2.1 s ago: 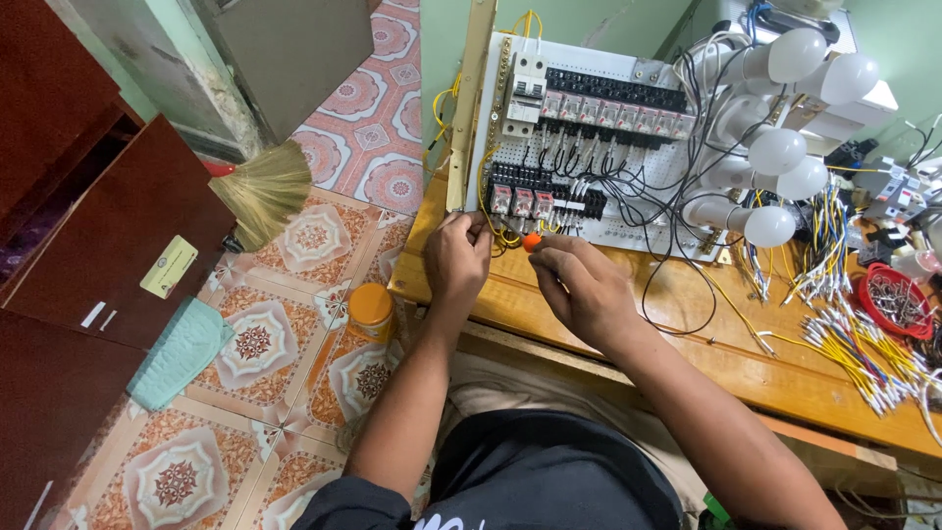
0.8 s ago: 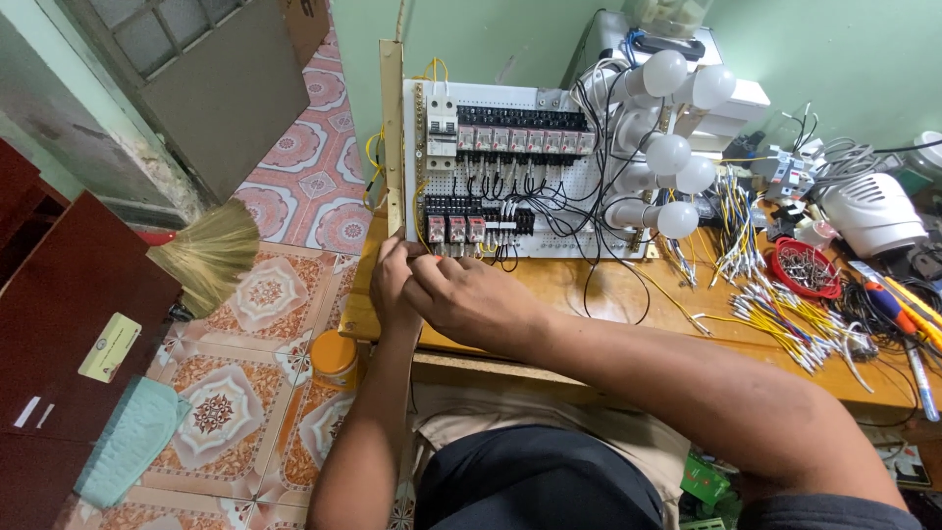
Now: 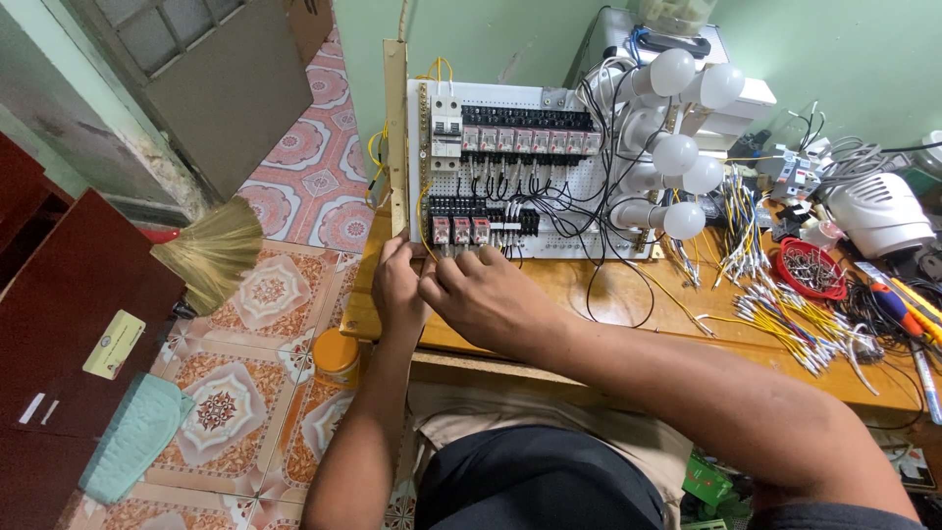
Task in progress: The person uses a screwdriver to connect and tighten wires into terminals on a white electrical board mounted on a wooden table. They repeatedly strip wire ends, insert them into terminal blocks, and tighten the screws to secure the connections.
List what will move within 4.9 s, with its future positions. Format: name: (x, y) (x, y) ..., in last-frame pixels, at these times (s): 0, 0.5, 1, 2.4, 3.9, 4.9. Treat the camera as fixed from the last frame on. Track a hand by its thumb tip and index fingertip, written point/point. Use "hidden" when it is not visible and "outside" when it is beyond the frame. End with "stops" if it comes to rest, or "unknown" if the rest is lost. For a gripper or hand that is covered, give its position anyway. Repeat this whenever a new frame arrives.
orange and blue screwdriver: hidden (448, 262) (543, 258) (527, 328) (526, 298) (581, 255)
long thin black wire: hidden (420, 264) (424, 284) (424, 366) (436, 265) (402, 222)
left hand: (429, 257)/(430, 259) (431, 268)/(432, 260) (429, 308)/(419, 275) (254, 491)/(334, 438) (437, 266)/(434, 267) (381, 242)/(377, 236)
right hand: (445, 298)/(435, 280) (439, 293)/(446, 282) (561, 209)/(553, 226) (482, 308)/(440, 303) (486, 269)/(476, 257) (592, 198)/(593, 187)

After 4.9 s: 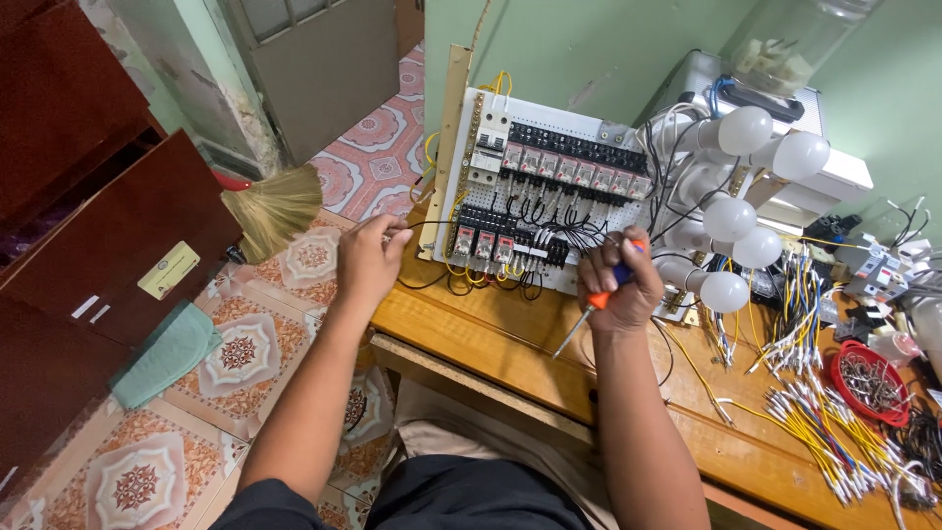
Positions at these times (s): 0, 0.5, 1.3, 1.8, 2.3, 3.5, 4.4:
orange and blue screwdriver: (599, 299) (577, 310) (562, 313) (576, 303) (571, 303) (564, 306) (504, 183)
long thin black wire: (430, 222) (426, 305) (359, 305) (337, 283) (344, 284) (349, 291) (354, 283)
left hand: (409, 237)/(406, 231) (437, 202)/(435, 188) (520, 260)/(524, 258) (480, 197)/(479, 202) (479, 209)/(473, 211) (485, 205)/(483, 203) (485, 205)/(484, 201)
right hand: (626, 243)/(628, 233) (566, 257)/(566, 247) (542, 254)/(540, 259) (575, 235)/(570, 239) (565, 239)/(563, 242) (551, 247)/(548, 248) (500, 202)/(503, 191)

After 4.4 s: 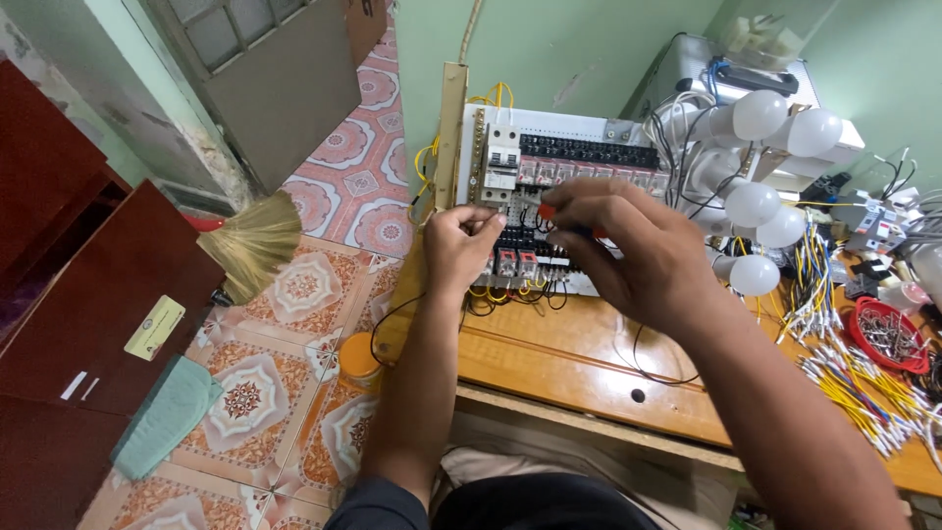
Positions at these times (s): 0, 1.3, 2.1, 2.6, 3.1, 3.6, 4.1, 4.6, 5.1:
orange and blue screwdriver: (551, 213) hidden hidden (504, 215) (518, 220) (512, 220) (505, 214) (505, 214) (505, 206)
left hand: (500, 223)/(497, 218) (494, 228)/(492, 227) (491, 224)/(489, 233) (497, 220)/(494, 219) (493, 221)/(491, 221) (493, 218)/(491, 218) (494, 208)/(494, 212) (510, 203)/(496, 211) (493, 214)/(498, 210)
right hand: (548, 234)/(550, 223) (492, 244)/(473, 230) (505, 230)/(490, 233) (525, 237)/(504, 230) (530, 244)/(511, 235) (527, 244)/(513, 241) (523, 243)/(508, 236) (507, 249)/(505, 232) (511, 236)/(505, 223)

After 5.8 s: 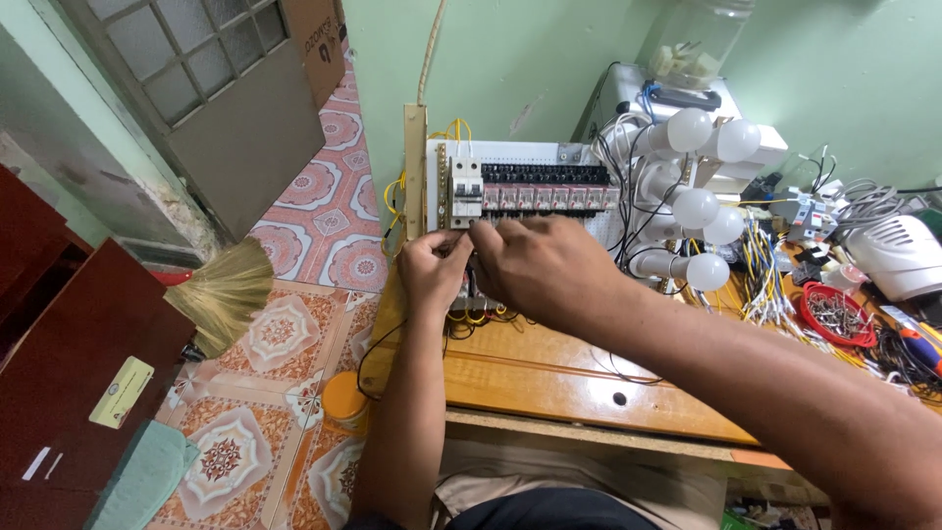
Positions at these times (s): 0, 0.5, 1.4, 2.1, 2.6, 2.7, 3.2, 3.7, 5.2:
orange and blue screwdriver: (504, 239) (525, 246) (516, 281) (504, 280) (500, 282) (499, 283) (518, 292) (519, 286) (548, 260)
long thin black wire: (365, 355) (364, 359) (462, 374) (450, 396) (446, 402) (445, 402) (446, 408) (367, 349) (337, 307)
left hand: (468, 236)/(471, 238) (472, 239)/(472, 241) (443, 263)/(442, 258) (443, 282)/(446, 272) (444, 283)/(448, 274) (446, 285)/(450, 275) (429, 346)/(414, 305) (363, 311)/(354, 298) (443, 255)/(448, 243)
right hand: (473, 258)/(495, 257) (497, 257)/(502, 228) (493, 290)/(474, 248) (476, 314)/(462, 245) (475, 324)/(462, 244) (474, 324)/(461, 243) (488, 321)/(479, 257) (493, 303)/(488, 261) (537, 246)/(508, 246)

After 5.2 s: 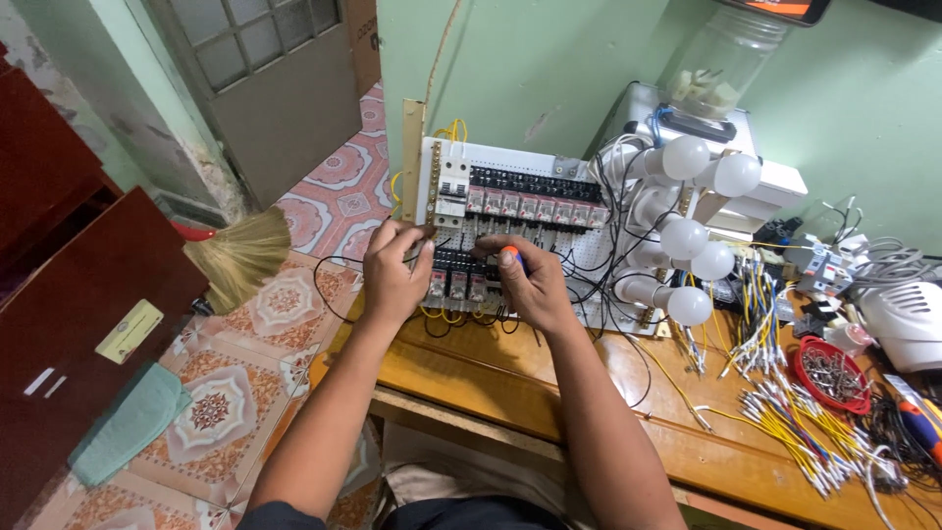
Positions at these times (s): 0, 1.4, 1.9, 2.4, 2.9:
orange and blue screwdriver: (514, 261) (769, 493) (743, 493) stops
long thin black wire: (316, 277) (334, 295) stops
left hand: (423, 244)/(430, 232) (421, 240)/(408, 215) (405, 236)/(402, 217) (412, 237)/(409, 227) (409, 233)/(409, 228)
right hand: (503, 245)/(479, 241) (786, 444)/(759, 450) (749, 441)/(726, 441) (744, 439)/(723, 430) (740, 435)/(721, 423)

